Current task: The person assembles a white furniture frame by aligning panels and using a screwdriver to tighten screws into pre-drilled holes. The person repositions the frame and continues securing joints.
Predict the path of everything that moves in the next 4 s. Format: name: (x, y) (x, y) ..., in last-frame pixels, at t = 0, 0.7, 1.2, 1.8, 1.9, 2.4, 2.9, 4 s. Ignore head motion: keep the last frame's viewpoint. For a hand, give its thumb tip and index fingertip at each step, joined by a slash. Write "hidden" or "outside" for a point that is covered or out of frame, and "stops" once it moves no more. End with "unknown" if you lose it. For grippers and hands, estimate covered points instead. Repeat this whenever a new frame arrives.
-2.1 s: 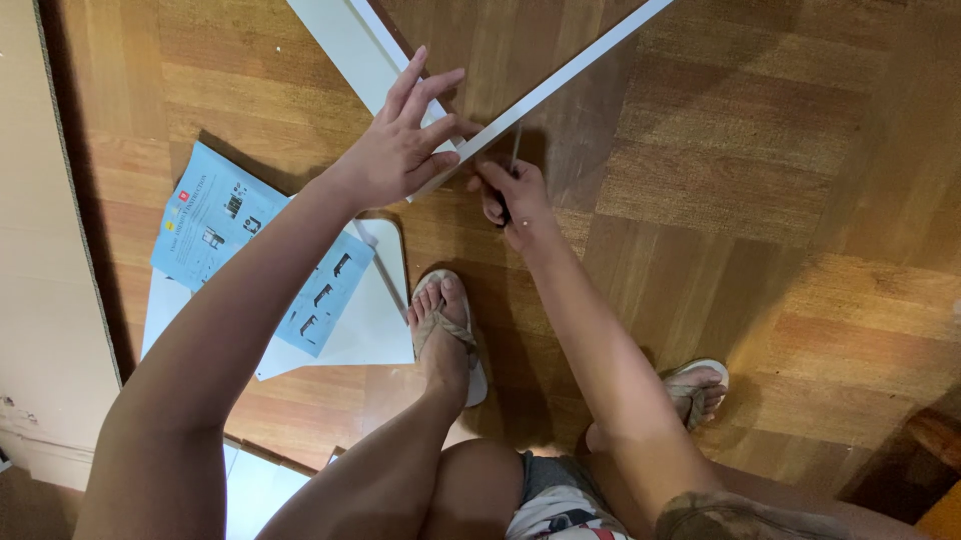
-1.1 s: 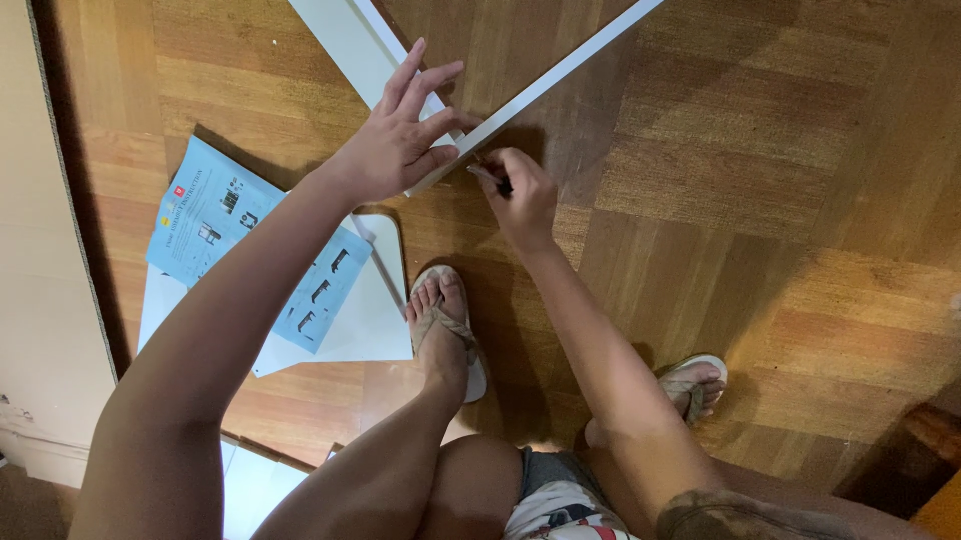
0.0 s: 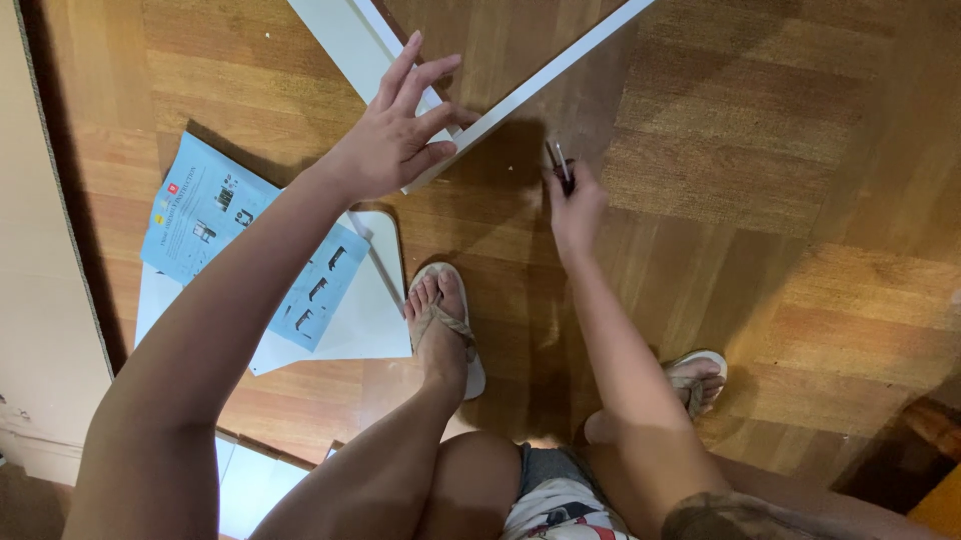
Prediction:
black-handled screwdriver: (563, 170) (497, 176) (498, 176) (501, 175) (500, 175) (503, 176) (503, 179) (489, 191)
right hand: (553, 177)/(557, 177) (497, 182)/(504, 169) (497, 185)/(504, 174) (499, 182)/(503, 164) (497, 182)/(501, 167) (499, 179)/(501, 167) (496, 181)/(499, 170) (493, 174)/(479, 190)

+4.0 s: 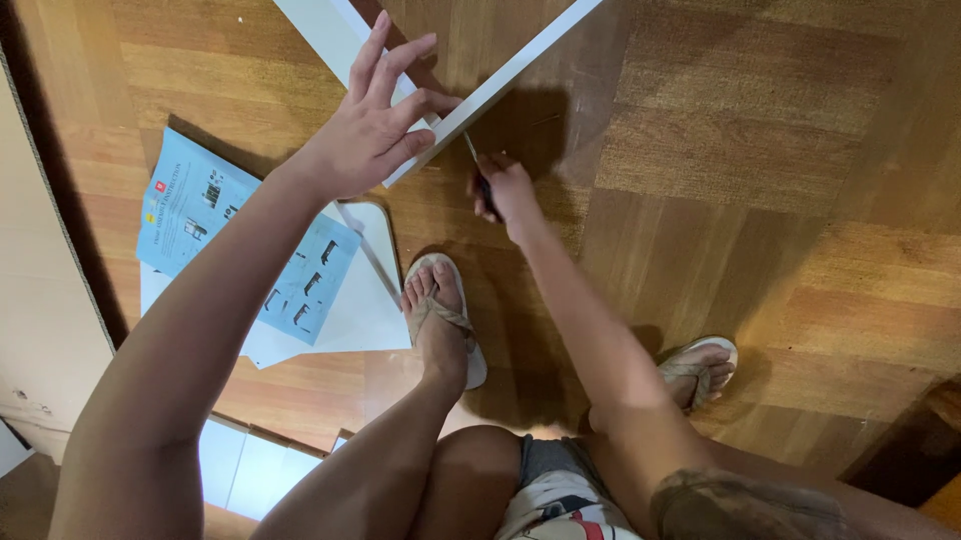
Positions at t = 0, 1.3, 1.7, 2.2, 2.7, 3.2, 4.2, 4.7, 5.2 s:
black-handled screwdriver: (480, 175) (478, 151) (496, 180) (493, 163) (483, 163) (485, 177) (487, 169) (489, 155) (489, 163)
long wide white panel with drilled holes: (359, 24) outside outside (328, 1) (328, 3) outside outside outside outside
right hand: (483, 158)/(470, 175) (469, 158)/(473, 161) (505, 163)/(486, 166) (481, 171)/(487, 168) (481, 167)/(482, 167) (480, 158)/(478, 169) (489, 156)/(478, 172) (502, 153)/(492, 151) (492, 171)/(495, 166)

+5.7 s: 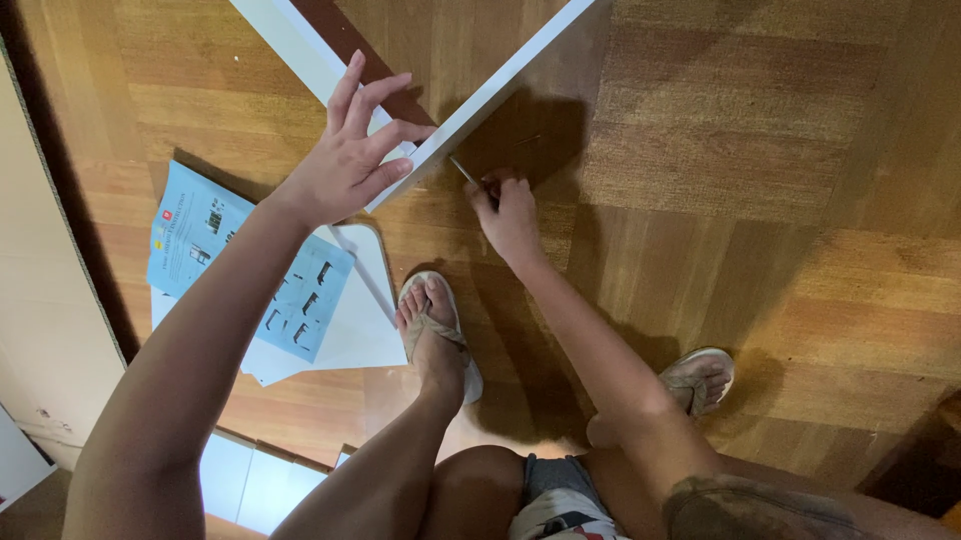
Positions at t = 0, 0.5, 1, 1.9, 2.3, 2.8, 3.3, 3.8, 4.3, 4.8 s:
black-handled screwdriver: (480, 187) (480, 183) (478, 185) (482, 185) (478, 184) (477, 182) (478, 189) (488, 178) (485, 183) (486, 162)
long wide white panel with drilled holes: (321, 36) (316, 32) (320, 36) (323, 39) (323, 41) (325, 41) (329, 44) (333, 47) stops
right hand: (475, 189)/(490, 191) (481, 193)/(495, 188) (476, 185)/(485, 187) (472, 193)/(497, 185) (481, 180)/(490, 185) (476, 181)/(492, 172) (471, 196)/(492, 179) (471, 177)/(478, 183) (474, 145)/(460, 163) (459, 159)/(462, 160)

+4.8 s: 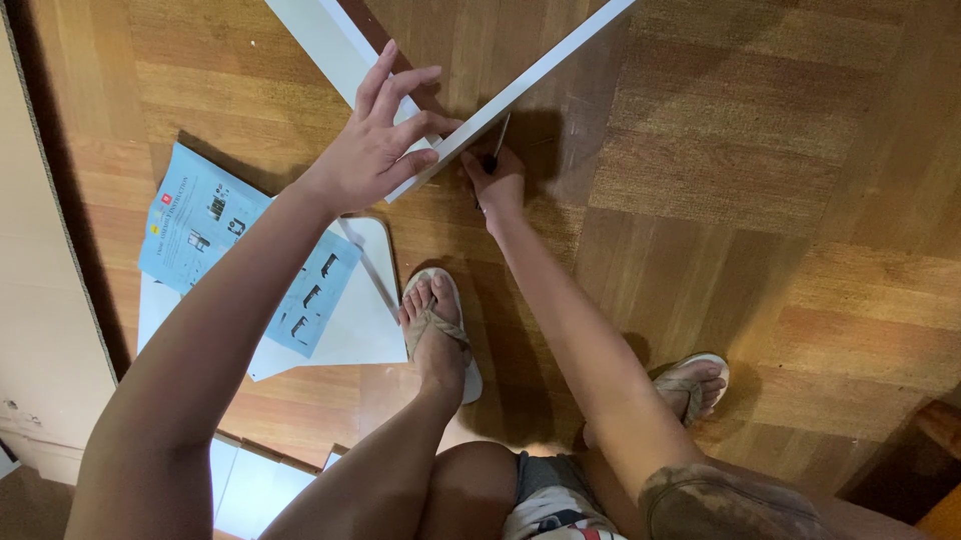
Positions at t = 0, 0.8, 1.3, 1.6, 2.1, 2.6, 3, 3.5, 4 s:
black-handled screwdriver: (493, 158) (482, 187) (482, 187) (485, 181) (477, 188) (481, 187) (483, 184) (484, 186) (490, 180)
long wide white panel with drilled holes: (356, 33) (357, 36) (352, 38) (351, 41) (357, 45) stops

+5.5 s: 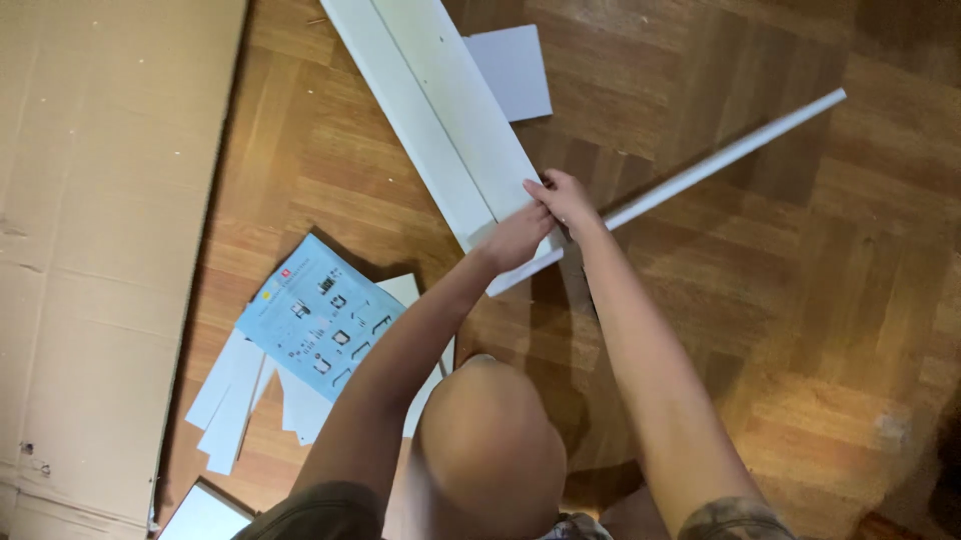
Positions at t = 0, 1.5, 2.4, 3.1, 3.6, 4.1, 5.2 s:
long wide white panel with drilled holes: (447, 83) (472, 101) (375, 192) (365, 194) (384, 173) (343, 186) (428, 119)
left hand: (534, 234)/(556, 223) (464, 163)/(467, 159) (430, 211)/(420, 208) (393, 230)/(397, 220) (304, 328)/(312, 289) (306, 271)/(326, 236) (413, 154)/(407, 170)
right hand: (525, 181)/(536, 179) (726, 156)/(746, 200) (532, 111)/(557, 60) (583, 105)/(544, 100) (554, 34)/(531, 50) (469, 146)/(486, 132) (472, 167)/(485, 152)

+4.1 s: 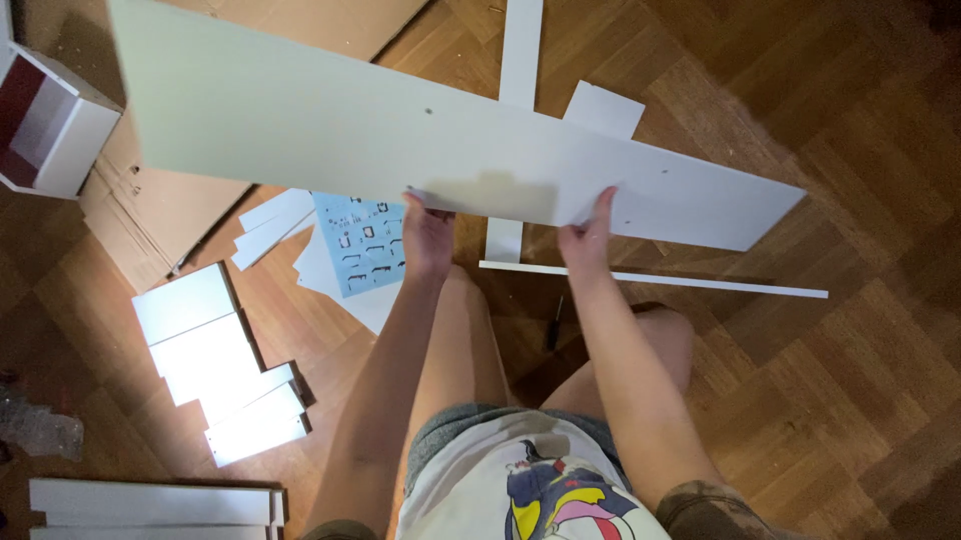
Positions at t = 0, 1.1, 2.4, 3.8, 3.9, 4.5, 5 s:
long wide white panel with drilled holes: (473, 153) (571, 154) (547, 69) (565, 105) (565, 106) (587, 117) (596, 127)
left hand: (403, 194)/(431, 177) (543, 170)/(528, 177) (547, 72)/(544, 68) (539, 159)/(530, 171) (539, 158)/(531, 169) (552, 185)/(554, 184) (560, 195)/(565, 197)
right hand: (586, 195)/(597, 187) (569, 205)/(581, 198) (522, 300)/(532, 267) (591, 248)/(579, 251) (588, 251)/(578, 255) (623, 259)/(635, 287) (638, 260)/(650, 275)

